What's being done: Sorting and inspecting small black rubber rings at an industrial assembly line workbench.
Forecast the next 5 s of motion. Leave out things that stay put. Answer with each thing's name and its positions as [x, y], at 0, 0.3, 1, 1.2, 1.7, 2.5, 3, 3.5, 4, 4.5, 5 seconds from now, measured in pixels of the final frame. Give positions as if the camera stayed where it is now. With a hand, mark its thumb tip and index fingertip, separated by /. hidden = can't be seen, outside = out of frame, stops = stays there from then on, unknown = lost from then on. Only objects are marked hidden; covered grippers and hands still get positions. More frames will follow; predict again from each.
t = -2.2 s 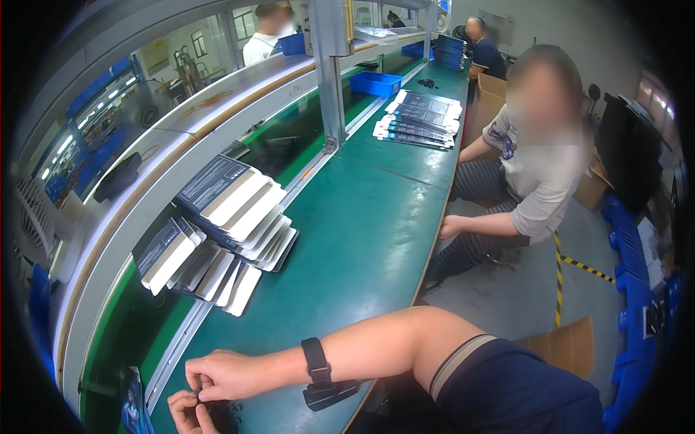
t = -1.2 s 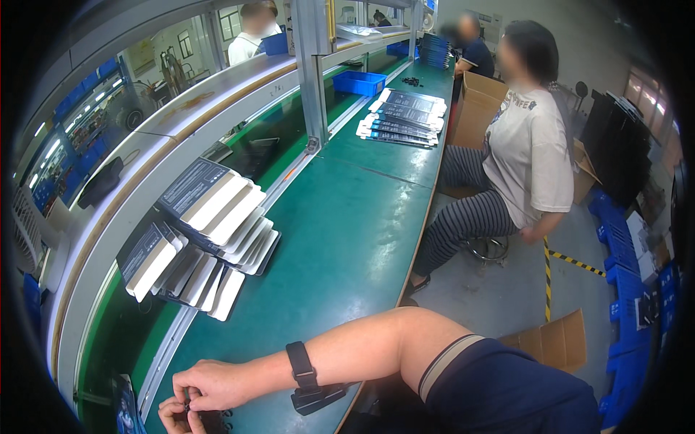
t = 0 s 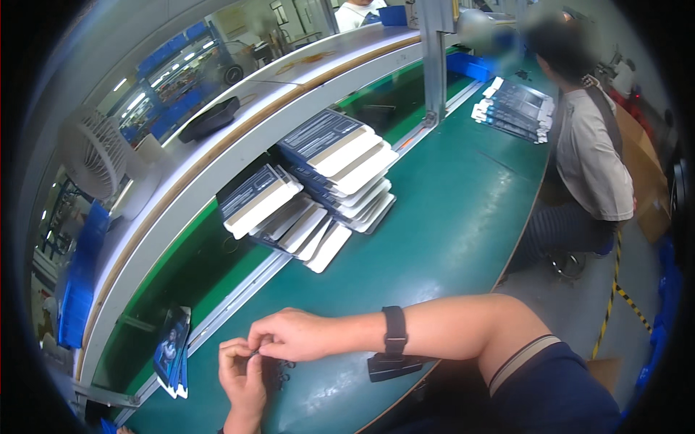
right hand: [263, 352]/[256, 347] [264, 353]/[258, 349] [259, 355]/[261, 353] [259, 352]/[262, 351] [258, 350]/[263, 350] [256, 348]/[266, 352] [262, 348]/[270, 349] [261, 349]/[269, 351] [264, 351]/[270, 351] [259, 354]/[265, 353] [263, 354]/[276, 357]

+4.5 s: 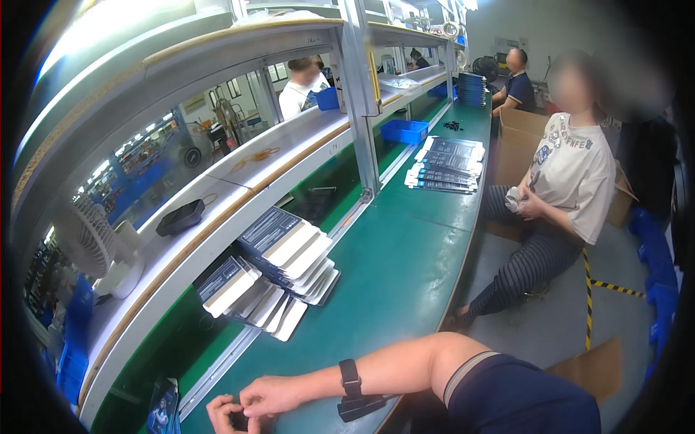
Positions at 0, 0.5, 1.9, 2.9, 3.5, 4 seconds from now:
left hand: [253, 413]/[240, 406] [253, 419]/[246, 406] [252, 429]/[246, 424] [255, 432]/[250, 426] [255, 430]/[250, 426] outside/[250, 425]
right hand: [247, 413]/[253, 412] [251, 413]/[263, 415] [252, 428]/[256, 423] stops

